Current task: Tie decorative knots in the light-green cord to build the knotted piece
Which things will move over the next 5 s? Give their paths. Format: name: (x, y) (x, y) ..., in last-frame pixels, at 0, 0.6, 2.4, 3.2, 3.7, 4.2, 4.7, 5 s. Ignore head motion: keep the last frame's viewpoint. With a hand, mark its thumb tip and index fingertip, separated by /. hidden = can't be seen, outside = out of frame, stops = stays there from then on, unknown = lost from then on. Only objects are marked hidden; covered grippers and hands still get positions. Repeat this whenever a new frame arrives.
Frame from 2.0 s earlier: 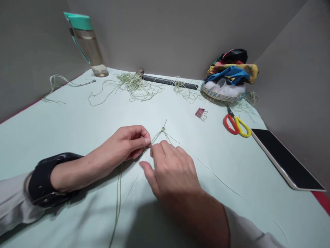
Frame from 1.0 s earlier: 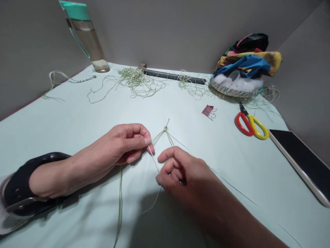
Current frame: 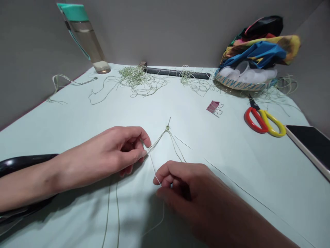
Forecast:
light-green knotted cord: (162, 136) (162, 136) (168, 146) (165, 131) (165, 132) (165, 132) (164, 130) (162, 132)
left hand: (154, 151)/(150, 155) (157, 148)/(145, 160) (124, 169)/(122, 168) (156, 145)/(147, 156) (159, 137)/(154, 154) (158, 139)/(153, 155) (161, 141)/(154, 156) (157, 141)/(147, 152)
right hand: (165, 195)/(158, 196) (165, 201)/(164, 209) (155, 204)/(160, 227) (149, 202)/(150, 192) (154, 187)/(148, 182) (156, 209)/(142, 204) (158, 178)/(148, 141) (164, 168)/(161, 178)

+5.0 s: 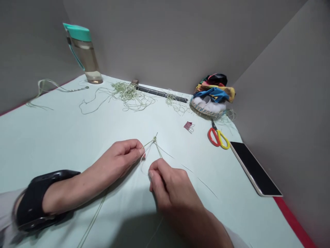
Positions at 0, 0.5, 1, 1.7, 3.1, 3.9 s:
light-green knotted cord: (152, 145) (150, 145) (149, 149) (145, 151) (149, 154) (149, 156)
left hand: (149, 152)/(140, 161) (148, 157)/(144, 165) (155, 156)/(142, 166) (149, 155)/(141, 168) (152, 157)/(140, 167) (149, 158)/(139, 168)
right hand: (152, 173)/(149, 182) (143, 168)/(143, 177) (154, 142)/(152, 149) (149, 151)/(143, 154) (151, 151)/(147, 158) (150, 157)/(147, 150)

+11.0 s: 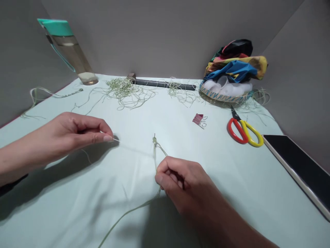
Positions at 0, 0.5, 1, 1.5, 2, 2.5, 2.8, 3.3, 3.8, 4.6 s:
light-green knotted cord: (156, 148) (156, 148) (155, 149) (156, 147) (156, 145) (156, 146) (156, 145) (156, 146) (156, 148) (146, 159)
right hand: (161, 177)/(164, 190) (163, 182)/(167, 191) (164, 181)/(168, 191) (161, 179)/(164, 194) (163, 183)/(165, 189) (161, 181)/(166, 188) (161, 183)/(170, 189) (164, 187)/(169, 193) (160, 182)/(162, 194) (134, 195)/(142, 204)

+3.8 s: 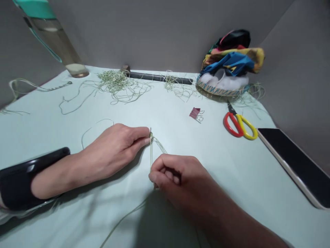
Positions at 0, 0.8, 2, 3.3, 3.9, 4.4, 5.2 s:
light-green knotted cord: (152, 143) (140, 154) (139, 149) (132, 151) (143, 147) (132, 159) (130, 155)
left hand: (151, 140)/(134, 150) (143, 164)/(137, 172) (145, 152)/(148, 149) (140, 157)/(132, 163) (138, 161)/(131, 165) (138, 153)/(124, 163) (137, 152)/(124, 164)
right hand: (156, 177)/(158, 189) (129, 192)/(137, 200) (121, 193)/(123, 199) (156, 119)/(158, 139) (143, 103)/(144, 104) (137, 159)/(131, 159) (132, 157)/(135, 162)

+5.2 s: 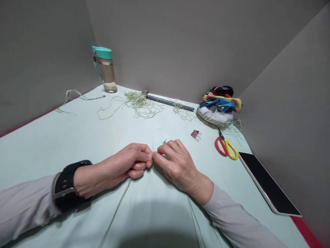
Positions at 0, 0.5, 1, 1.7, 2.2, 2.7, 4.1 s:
light-green knotted cord: (153, 155) (153, 158) (155, 156) (156, 158) (159, 156) (162, 151) (157, 158)
left hand: (157, 154)/(148, 160) (154, 157)/(150, 157) (154, 159)/(150, 158) (154, 160)/(152, 159) (157, 161)/(154, 160) (156, 158)/(157, 160) (160, 159)/(153, 162)
right hand: (156, 155)/(154, 161) (160, 159)/(154, 162) (159, 156)/(154, 163) (161, 158)/(155, 165) (163, 155)/(158, 157) (170, 151)/(165, 151) (162, 159)/(157, 164)

